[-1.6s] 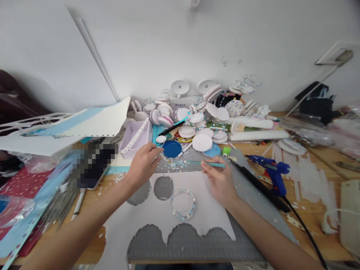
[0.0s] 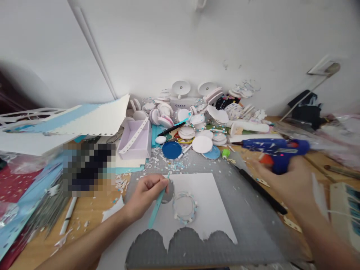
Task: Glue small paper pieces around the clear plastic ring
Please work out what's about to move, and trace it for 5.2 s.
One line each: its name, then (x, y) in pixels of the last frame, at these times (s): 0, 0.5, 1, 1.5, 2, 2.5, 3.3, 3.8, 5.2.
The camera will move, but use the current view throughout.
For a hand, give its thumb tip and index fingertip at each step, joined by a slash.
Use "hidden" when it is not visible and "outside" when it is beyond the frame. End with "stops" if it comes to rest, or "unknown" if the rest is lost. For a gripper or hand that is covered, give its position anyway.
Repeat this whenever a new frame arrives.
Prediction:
teal tweezers: (158, 203) (160, 209) (160, 209) (160, 209) (161, 211) (167, 211) (212, 170) (200, 177) (196, 179)
blue hot glue gun: (277, 150) (208, 173) (209, 175) (210, 178) (274, 168) (268, 171) stops
left hand: (168, 180)/(165, 196) (171, 188)/(170, 205) (171, 189)/(170, 207) (171, 190)/(170, 207) (169, 185)/(171, 202) (171, 179)/(175, 195) (173, 183)/(167, 197) (174, 195)/(170, 205) (175, 198)/(171, 208)
right hand: (254, 163)/(269, 164) (205, 180)/(210, 186) (205, 181)/(212, 190) (205, 182)/(208, 181) (261, 173)/(273, 175) (266, 190)/(270, 187) (204, 171)/(207, 171) (195, 178)/(197, 180) (194, 181)/(195, 180)

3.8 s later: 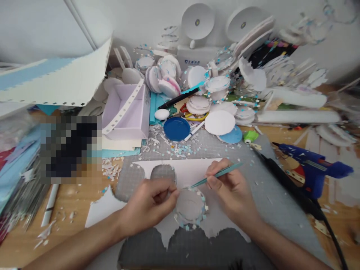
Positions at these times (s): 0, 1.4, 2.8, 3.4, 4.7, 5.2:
teal tweezers: (216, 175) (209, 175) (213, 178) (218, 180) (172, 217) (165, 224)
clear ring decorated with paper pieces: (190, 207) (189, 211) (179, 223) stops
left hand: (176, 193)/(170, 204) (177, 197)/(171, 209) (170, 185)/(175, 179) (171, 187)/(174, 185) (161, 177)/(168, 192) (162, 178)/(167, 196)
right hand: (208, 175)/(210, 177) (205, 177)/(206, 176) (201, 180)/(213, 181) (205, 181)/(218, 180) (199, 231)/(180, 231) (301, 179)/(322, 182)

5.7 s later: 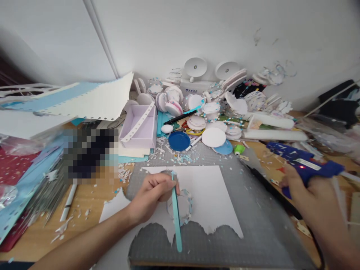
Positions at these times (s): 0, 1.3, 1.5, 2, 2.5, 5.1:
teal tweezers: (176, 213) (72, 173) (135, 186) (163, 203) (165, 205) (170, 212)
blue hot glue gun: (305, 166) (217, 172) (218, 174) (213, 166) (208, 179) (294, 174)
clear ring decorated with paper pieces: (180, 205) (192, 195) (191, 186) (190, 187) (187, 196) (187, 197)
left hand: (175, 180)/(177, 195) (94, 143)/(90, 147) (141, 155)/(142, 169) (170, 175)/(169, 191) (171, 179)/(170, 195) (173, 181)/(175, 198)
right hand: (284, 168)/(281, 177) (203, 185)/(209, 191) (203, 187)/(211, 193) (199, 182)/(202, 181) (198, 201)/(199, 193) (268, 213)/(260, 196)

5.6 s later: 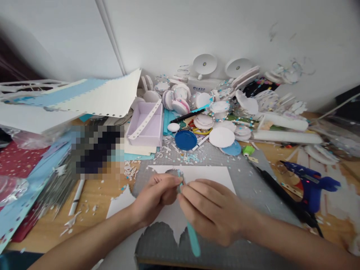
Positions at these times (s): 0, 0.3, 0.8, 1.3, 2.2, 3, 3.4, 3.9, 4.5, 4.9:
teal tweezers: (188, 218) (262, 174) (229, 176) (225, 178) (222, 180) (218, 179) (220, 173) (233, 162) (219, 160) (219, 181)
clear ring decorated with paper pieces: (196, 197) (196, 197) (202, 200) (199, 200) (197, 201) (197, 202) (197, 203) (199, 206) (196, 202) (196, 202)
left hand: (182, 178)/(162, 195) (180, 174)/(182, 187) (189, 192)/(182, 204) (191, 191)/(183, 204) (191, 192)/(183, 206) (190, 193)/(181, 206) (190, 192)/(180, 206) (186, 195)/(180, 204) (178, 177)/(180, 186) (186, 183)/(187, 180)
right hand: (189, 216)/(179, 202) (234, 170)/(236, 171) (221, 177)/(222, 179) (216, 179)/(218, 181) (215, 180)/(216, 182) (214, 180)/(213, 180) (221, 169)/(220, 173) (224, 160)/(233, 165) (208, 159)/(215, 162) (211, 182)/(220, 184)

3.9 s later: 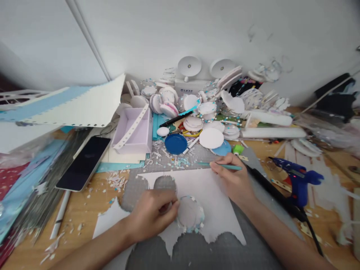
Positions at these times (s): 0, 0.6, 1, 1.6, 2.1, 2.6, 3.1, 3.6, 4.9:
teal tweezers: (221, 165) (208, 164) (207, 188) (209, 194) (208, 192) (207, 192) (221, 172) (225, 177) (155, 246)
left hand: (176, 204)/(170, 215) (166, 186)/(170, 195) (174, 192)/(177, 188) (176, 192)/(177, 192) (175, 195)/(178, 194) (178, 199)/(181, 203) (168, 170)/(168, 168) (163, 156)/(164, 158) (161, 211)/(159, 240)
right hand: (213, 164)/(222, 168) (197, 163)/(204, 166) (199, 189)/(207, 191) (199, 197)/(205, 199) (201, 194)/(210, 192) (200, 193)/(209, 193) (217, 171)/(226, 173) (215, 173)/(226, 178) (290, 184)/(296, 186)

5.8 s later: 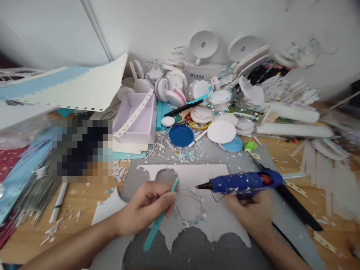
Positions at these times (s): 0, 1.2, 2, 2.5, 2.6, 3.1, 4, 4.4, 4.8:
teal tweezers: (161, 215) (163, 230) (162, 233) (158, 242) (172, 243) (230, 242) (218, 178) (214, 181) (214, 182)
blue hot glue gun: (245, 184) (236, 188) (324, 173) (312, 175) stops
left hand: (175, 192)/(163, 216) (180, 206)/(166, 234) (176, 201)/(173, 233) (168, 192)/(176, 226) (178, 193)/(191, 223) (198, 196)/(191, 229) (179, 201)/(168, 208) stops
right hand: (228, 188)/(231, 188) (220, 189)/(226, 195) (302, 178)/(323, 180) (319, 226)/(307, 200) (306, 242)/(297, 208) (223, 220)/(207, 220) (212, 178)/(209, 179) (208, 182)/(205, 183) (208, 183)/(205, 184)

